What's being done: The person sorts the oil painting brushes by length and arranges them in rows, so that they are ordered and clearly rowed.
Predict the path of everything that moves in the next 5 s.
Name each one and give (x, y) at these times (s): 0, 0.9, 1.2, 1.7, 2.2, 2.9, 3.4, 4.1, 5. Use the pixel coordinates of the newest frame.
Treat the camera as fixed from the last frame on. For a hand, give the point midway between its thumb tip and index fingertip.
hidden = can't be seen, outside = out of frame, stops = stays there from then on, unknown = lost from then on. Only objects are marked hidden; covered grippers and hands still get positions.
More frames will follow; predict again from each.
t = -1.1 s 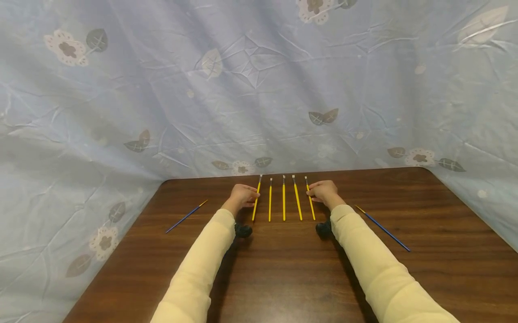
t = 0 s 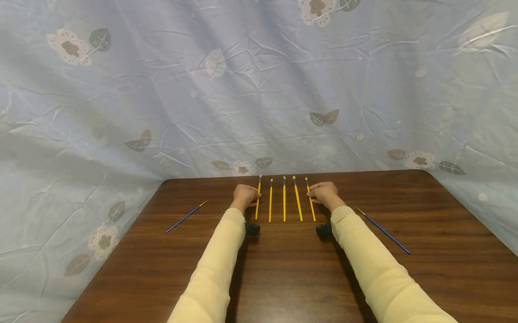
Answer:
left hand: (259, 193) (259, 195) (259, 195) (259, 194) (260, 194) (259, 188) (259, 185) (240, 203) (225, 233)
right hand: (308, 191) (307, 191) (307, 191) (307, 191) (307, 191) (308, 187) (312, 183) (320, 192) (340, 231)

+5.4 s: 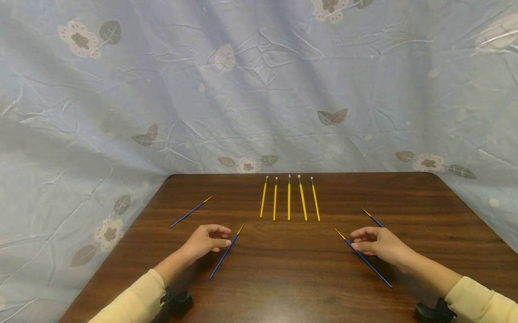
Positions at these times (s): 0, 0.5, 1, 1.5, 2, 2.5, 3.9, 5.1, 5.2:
blue paintbrush with gold tip: (227, 251) (227, 251) (227, 251) (227, 252) (227, 246) (224, 247) (265, 256) (285, 259) (286, 259)
blue paintbrush with gold tip: (363, 257) (363, 257) (363, 258) (362, 258) (362, 253) (363, 255) (341, 258) (318, 260) (317, 260)
left hand: (230, 237) (234, 240) (235, 243) (234, 242) (233, 240) (232, 240) (269, 240) (287, 247) (288, 247)
right hand: (350, 240) (349, 244) (348, 248) (348, 249) (349, 248) (351, 247) (328, 242) (311, 245) (311, 246)

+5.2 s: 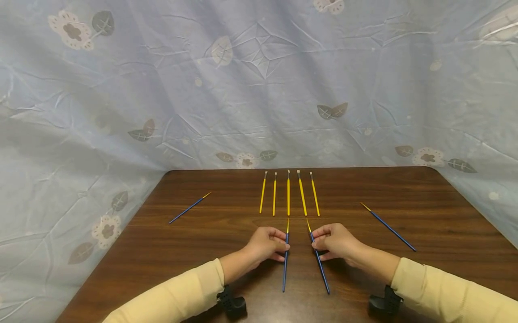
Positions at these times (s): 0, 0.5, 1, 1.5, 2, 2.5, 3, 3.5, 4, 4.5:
left hand: (288, 243) (290, 246) (291, 246) (291, 247) (290, 247) (291, 246) (291, 247) (291, 246) (286, 243) (268, 233)
right hand: (311, 242) (310, 243) (310, 245) (310, 246) (309, 245) (310, 245) (310, 244) (310, 244) (313, 241) (326, 233)

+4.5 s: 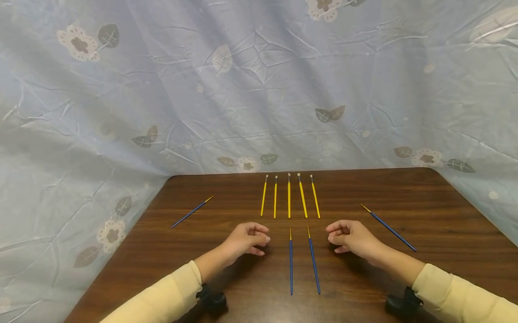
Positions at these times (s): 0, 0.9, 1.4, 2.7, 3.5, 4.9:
left hand: (268, 235) (220, 206) (199, 198) (197, 202) (198, 206) (198, 206)
right hand: (326, 234) (357, 222) (378, 215) (387, 221) (383, 224) (382, 223)

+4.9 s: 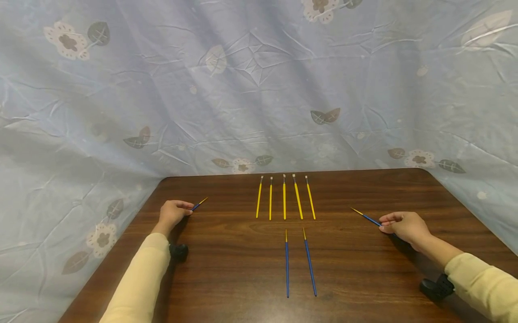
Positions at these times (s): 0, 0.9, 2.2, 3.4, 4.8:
blue paintbrush with gold tip: (187, 213) (189, 211) (226, 235) (262, 257) (268, 261)
blue paintbrush with gold tip: (384, 228) (381, 226) (356, 238) (336, 256) (333, 260)
left hand: (192, 208) (194, 207) (231, 223) (264, 243) (270, 249)
right hand: (377, 224) (377, 223) (350, 232) (331, 250) (329, 256)

